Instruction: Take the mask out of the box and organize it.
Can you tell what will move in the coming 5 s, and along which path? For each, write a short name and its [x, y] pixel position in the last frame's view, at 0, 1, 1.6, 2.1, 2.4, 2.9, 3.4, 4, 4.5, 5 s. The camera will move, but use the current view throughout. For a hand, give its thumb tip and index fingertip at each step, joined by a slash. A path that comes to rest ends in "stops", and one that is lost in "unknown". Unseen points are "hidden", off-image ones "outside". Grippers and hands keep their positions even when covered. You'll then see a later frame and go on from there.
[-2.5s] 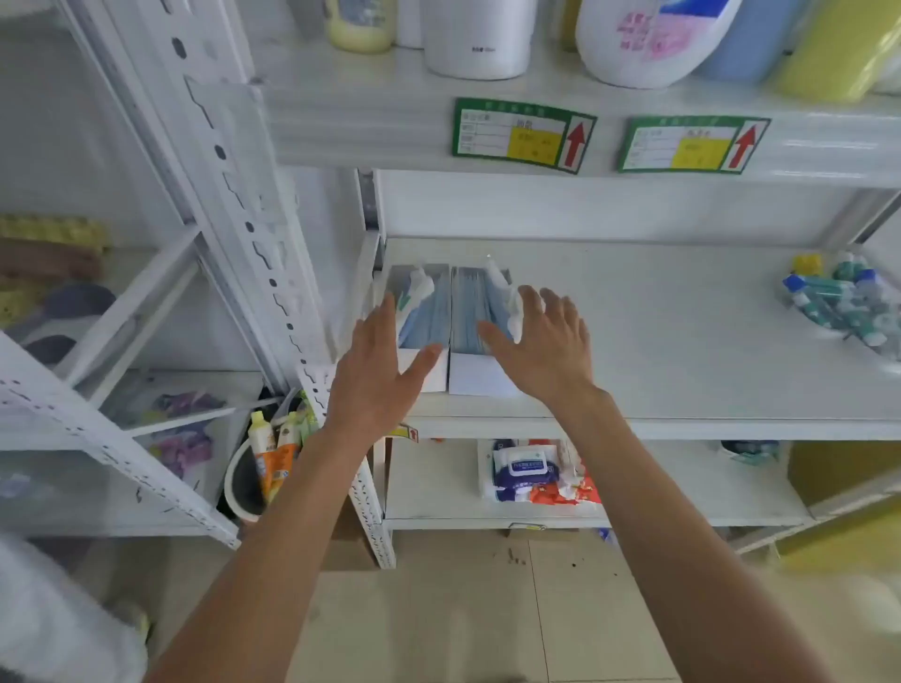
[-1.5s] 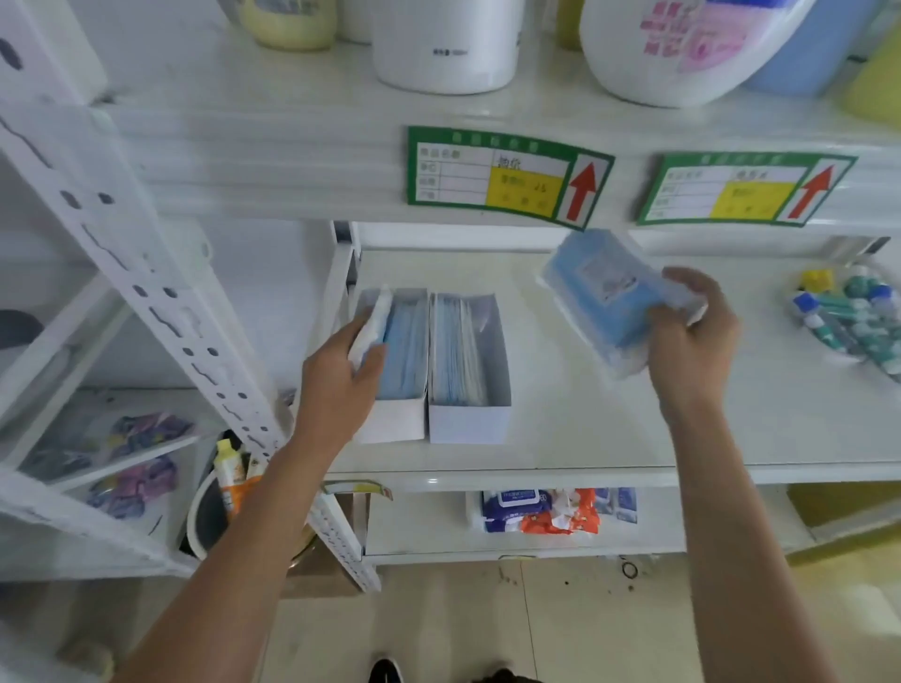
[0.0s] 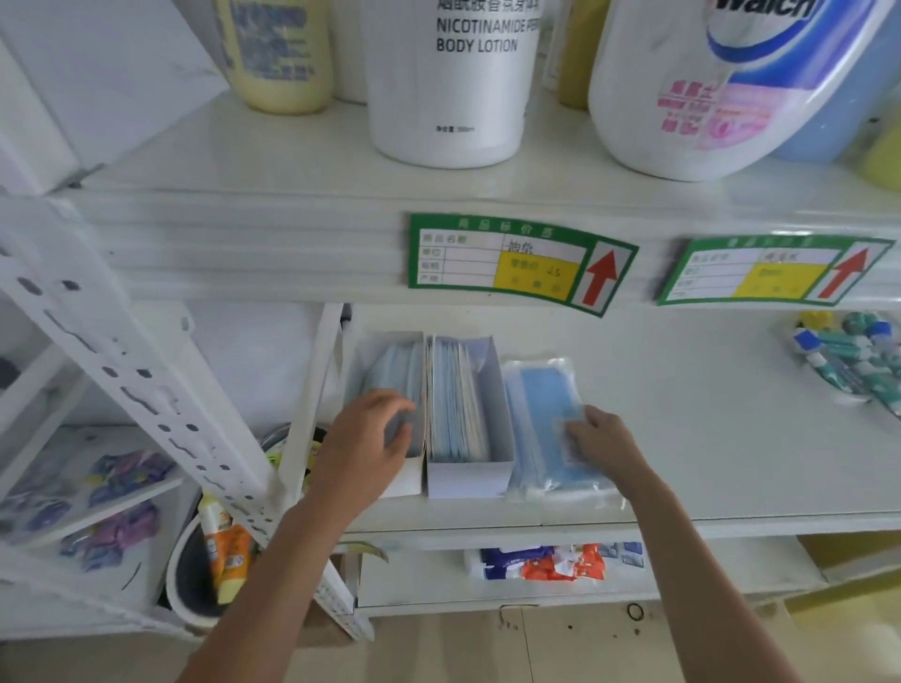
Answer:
left hand: [405, 424]/[411, 409] [445, 436]/[451, 423] [444, 433]/[454, 428] [448, 435]/[451, 438] [447, 437]/[439, 437] [445, 438]/[460, 423] [450, 440]/[453, 415] [475, 457]/[472, 418] [434, 433]/[444, 418] [426, 430]/[444, 415]
right hand: [577, 431]/[570, 435] [457, 407]/[481, 389] [487, 414]/[484, 368] [457, 416]/[477, 395] [443, 421]/[479, 395] [473, 419]/[482, 403] [494, 414]/[488, 394] [476, 400]/[486, 388] [486, 426]/[476, 388] [453, 404]/[463, 403]

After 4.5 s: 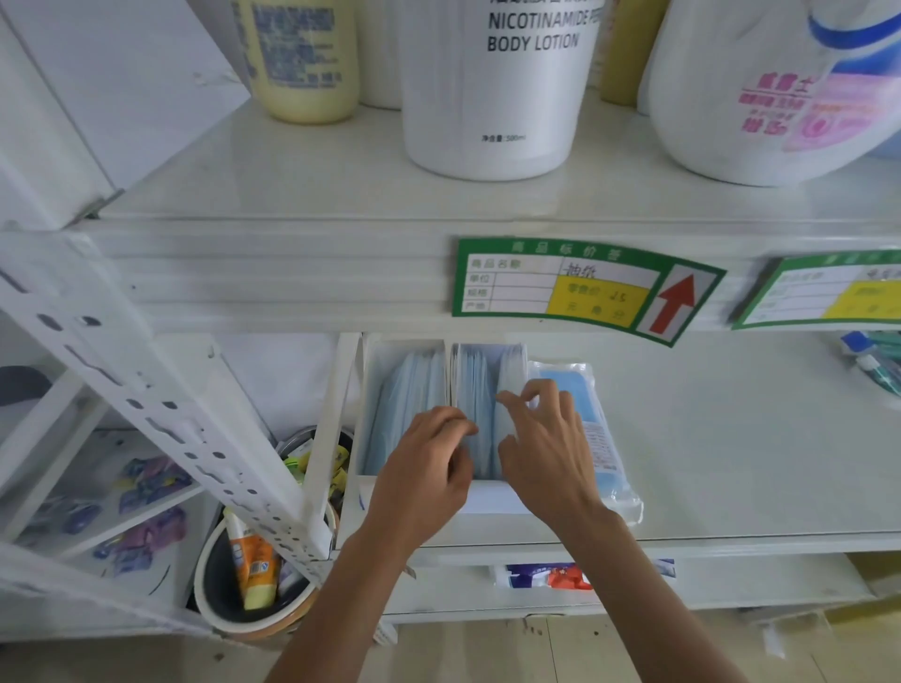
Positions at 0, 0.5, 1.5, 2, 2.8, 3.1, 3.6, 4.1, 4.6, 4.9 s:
wrapped white masks: hidden hidden hidden [405, 397] [405, 397] [405, 397] [401, 394] [402, 393] [433, 383] [392, 383]
left hand: [462, 447]/[472, 432] [454, 444]/[472, 428] [401, 453]/[414, 436] [377, 452]/[392, 429] [366, 446]/[382, 409] [359, 445]/[372, 409] [368, 447]/[386, 444] [392, 449]/[401, 412] [411, 427]/[419, 377] [382, 398]/[382, 439]
right hand: [516, 440]/[504, 399] [481, 417]/[491, 415] [431, 441]/[416, 425] [427, 447]/[422, 422] [378, 425]/[428, 451] [373, 428]/[427, 447] [386, 426]/[425, 437] [412, 404]/[435, 430] [433, 384]/[439, 423] [518, 440]/[519, 444]

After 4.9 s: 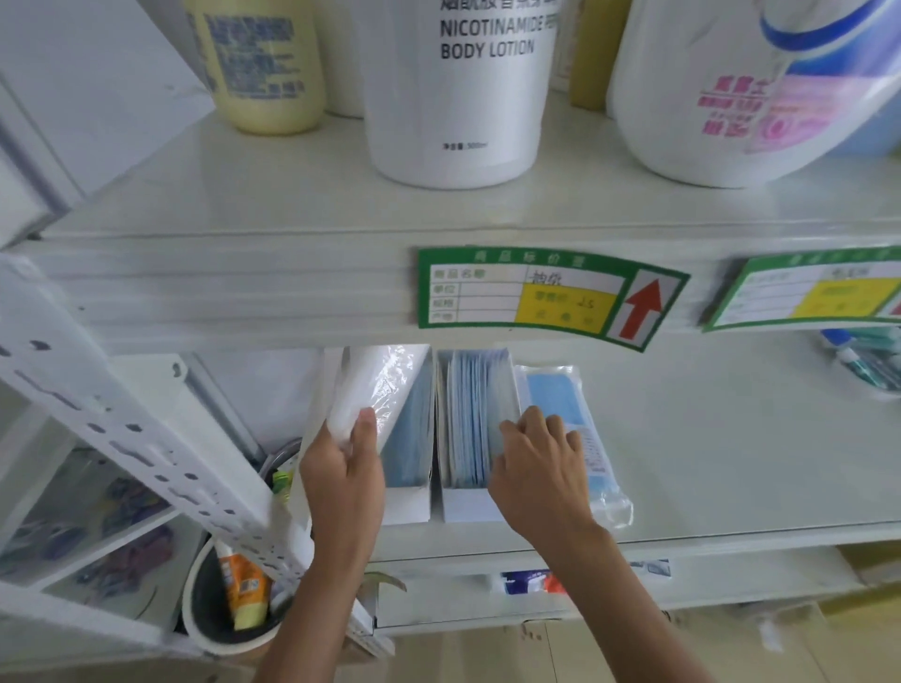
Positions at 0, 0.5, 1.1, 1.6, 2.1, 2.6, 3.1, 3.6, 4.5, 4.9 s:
wrapped white masks: [374, 394] [410, 403] [469, 399] [511, 402] [507, 399] [478, 399] hidden hidden hidden hidden
left hand: [366, 410]/[368, 451] [399, 419]/[410, 444] [448, 431]/[447, 404] [528, 415]/[504, 372] [545, 448]/[496, 377] [420, 459]/[430, 440] [392, 458]/[394, 428] [382, 468]/[387, 444] [412, 455]/[395, 483] [389, 449]/[385, 472]
right hand: [506, 447]/[508, 451] [485, 453]/[469, 419] [520, 423]/[516, 436] [538, 407]/[518, 414] [526, 411]/[535, 420] [486, 429]/[488, 382] [429, 469]/[419, 451] [427, 470]/[413, 436] [421, 447]/[416, 380] [434, 424]/[419, 397]

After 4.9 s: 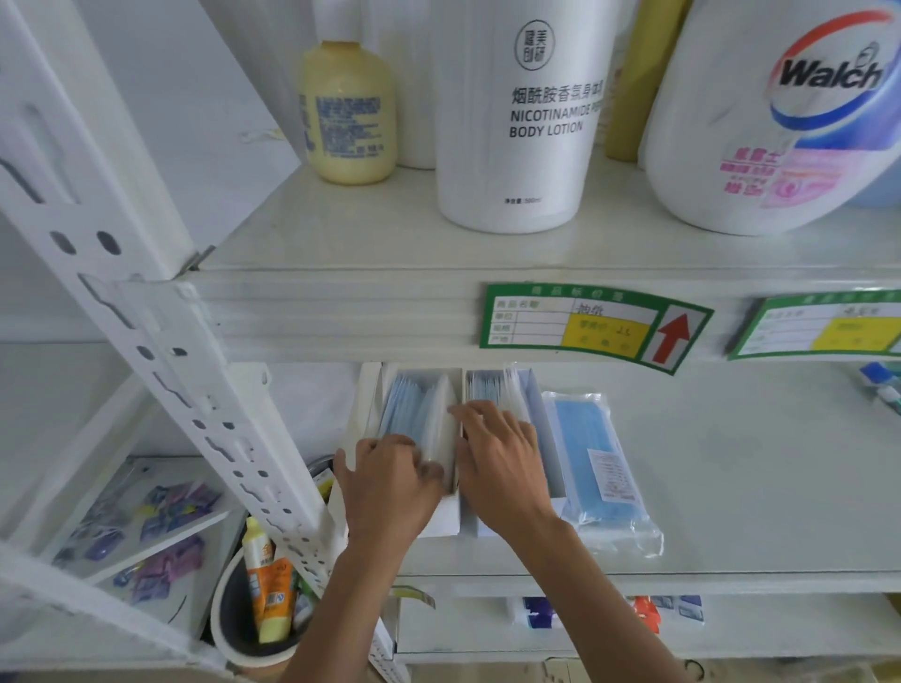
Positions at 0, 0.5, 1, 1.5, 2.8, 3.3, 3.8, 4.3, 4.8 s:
wrapped white masks: [441, 423] [524, 420] [538, 414] [551, 407] [544, 403] stops
stack of blue masks: [486, 390] [486, 390] [486, 390] [486, 390] [486, 390] [486, 390] [486, 390] [510, 427] [510, 425]
left hand: [424, 464]/[420, 486] [468, 423]/[471, 447] [487, 454]/[481, 484] [541, 457]/[533, 477] [492, 476]/[495, 473] [480, 475]/[490, 461] [488, 480]/[494, 484] [476, 479]/[473, 483] [467, 471]/[472, 459]
right hand: [467, 442]/[453, 416] [548, 425]/[519, 446] [526, 455]/[522, 440] [587, 433]/[567, 431] [543, 464]/[494, 438] [519, 457]/[516, 436] [493, 437]/[513, 463] [516, 446]/[505, 410] [494, 449]/[503, 422]

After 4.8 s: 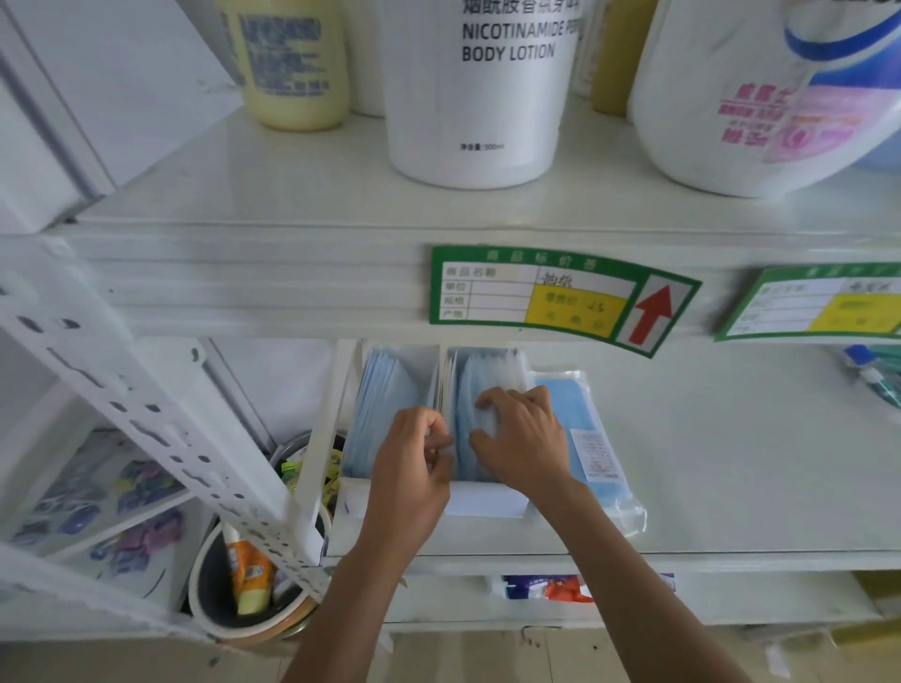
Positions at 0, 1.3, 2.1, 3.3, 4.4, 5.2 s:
stack of blue masks: [477, 408] [488, 398] [481, 390] [367, 398] [397, 397] [413, 400]
left hand: [440, 452]/[444, 440] [454, 438]/[468, 409] [468, 458]/[480, 420] [372, 431]/[366, 416] [431, 440]/[407, 380] [378, 437]/[384, 415]
right hand: [470, 429]/[480, 401] [474, 409]/[470, 431] [493, 415]/[473, 420] [393, 431]/[385, 412] [445, 418]/[429, 418] [436, 421]/[442, 404]

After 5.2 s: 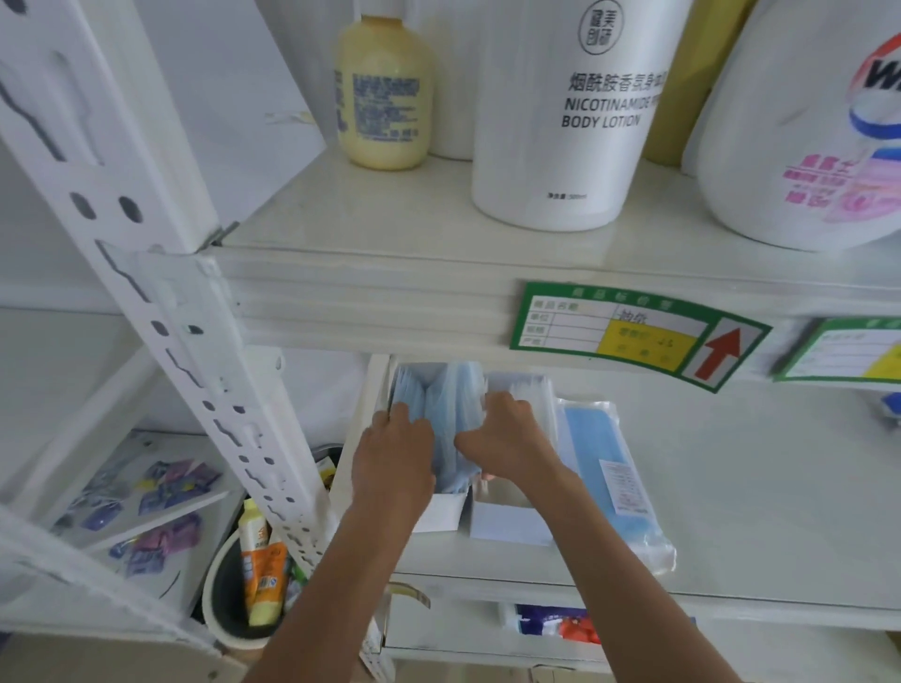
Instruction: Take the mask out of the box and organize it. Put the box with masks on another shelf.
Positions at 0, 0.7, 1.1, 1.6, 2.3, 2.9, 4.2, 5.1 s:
white cardboard mask box: [425, 449] [425, 449] [425, 449] [425, 449] [425, 449] [430, 448] outside hidden
pale lavender cardboard mask box: [514, 458] [514, 458] [514, 458] [514, 458] [514, 458] [512, 457] outside hidden
stack of blue masks: [455, 420] [441, 413] [432, 410] [445, 421] [445, 421] [445, 421] outside hidden
left hand: [412, 454]/[419, 433] [426, 435]/[422, 398] [414, 457]/[421, 433] [412, 469]/[418, 434] [410, 470]/[443, 438] [420, 453]/[399, 439] outside unknown
right hand: [471, 442]/[476, 426] [438, 434]/[456, 429] [435, 458]/[444, 447] [428, 470]/[435, 437] [481, 464]/[486, 427] [524, 477]/[528, 460] outside unknown

